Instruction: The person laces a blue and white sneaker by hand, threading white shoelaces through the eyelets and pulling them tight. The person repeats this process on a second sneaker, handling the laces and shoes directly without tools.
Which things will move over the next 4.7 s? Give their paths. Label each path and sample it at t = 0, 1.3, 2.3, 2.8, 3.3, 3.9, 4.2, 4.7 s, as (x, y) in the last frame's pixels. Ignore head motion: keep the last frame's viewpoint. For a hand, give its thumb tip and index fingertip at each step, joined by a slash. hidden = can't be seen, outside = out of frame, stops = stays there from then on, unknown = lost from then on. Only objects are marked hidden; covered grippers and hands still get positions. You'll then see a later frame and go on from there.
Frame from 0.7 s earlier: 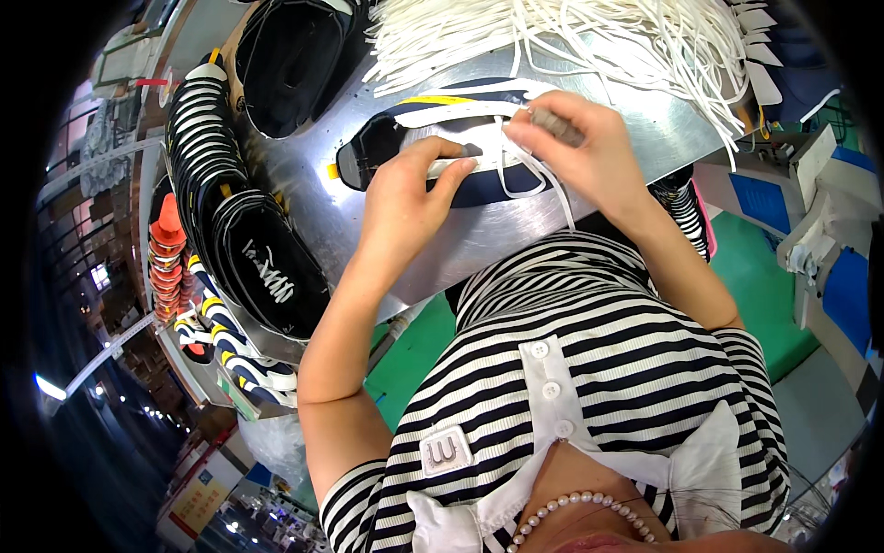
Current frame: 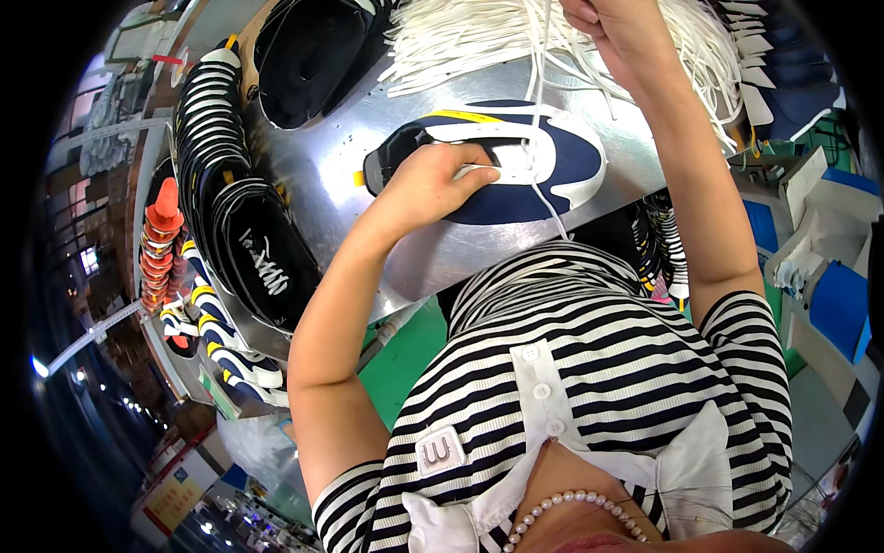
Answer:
navy and white sneaker upper: (490, 160) (483, 173) (486, 178) (480, 178) (471, 177) (466, 191) (466, 191) (470, 178)
white shoelace: (535, 124) (533, 133) (533, 199) (533, 216) (520, 182) (396, 183) (495, 185) (493, 172)
small lacing hook with wrapped handle: hidden (553, 46) (564, 172) (536, 133) (510, 100) (501, 98) (508, 135) (519, 205)
left hand: (497, 182)/(487, 174) (495, 157)/(505, 165) (497, 170)/(494, 165) (503, 181)/(508, 179) (490, 180)/(477, 155) (142, 358)/(133, 336) (487, 225)/(480, 221) (486, 204)/(459, 193)
right hand: outside (533, 40)/(517, 44) (544, 174)/(548, 165) (510, 160)/(515, 147) (513, 108)/(506, 101) (505, 108)/(508, 97) (519, 101)/(514, 87) (523, 211)/(525, 190)

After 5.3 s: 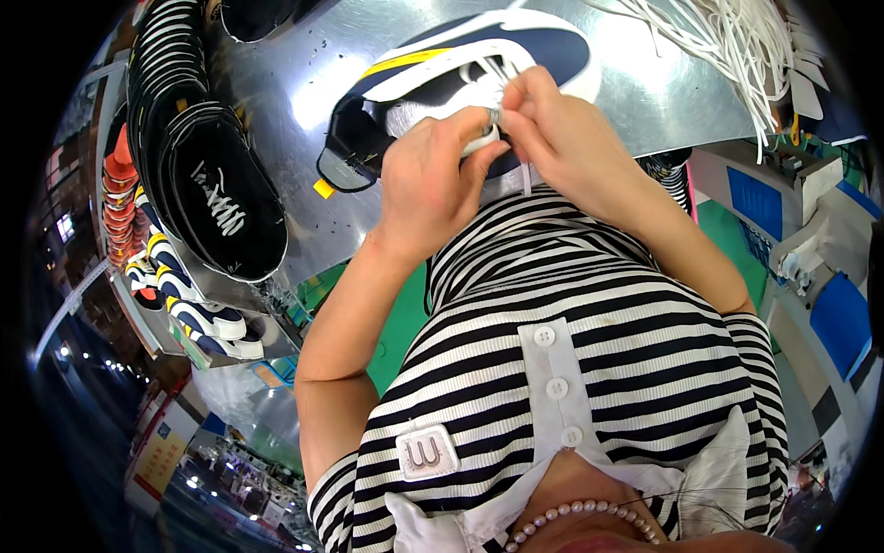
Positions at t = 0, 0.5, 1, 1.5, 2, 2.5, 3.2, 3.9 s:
navy and white sneaker upper: (459, 94) (463, 113) (495, 123) (491, 119) (479, 127) (481, 134) (483, 127) (485, 100)
white shoelace: (493, 88) (512, 152) (508, 146) (504, 140) (504, 120) (529, 148) (529, 148) (534, 90)
small lacing hook with wrapped handle: (525, 122) (514, 115) (525, 114) (537, 113) (549, 112) (585, 122) (550, 116) (601, 74)
left hand: (500, 148)/(481, 114) (503, 167)/(491, 161) (510, 178)/(491, 150) (512, 179)/(505, 173) (479, 123)/(437, 88) (500, 120)/(444, 93) (501, 122)/(445, 91) (471, 85)/(421, 52)
right hand: (509, 127)/(523, 109) (506, 135)/(489, 114) unknown

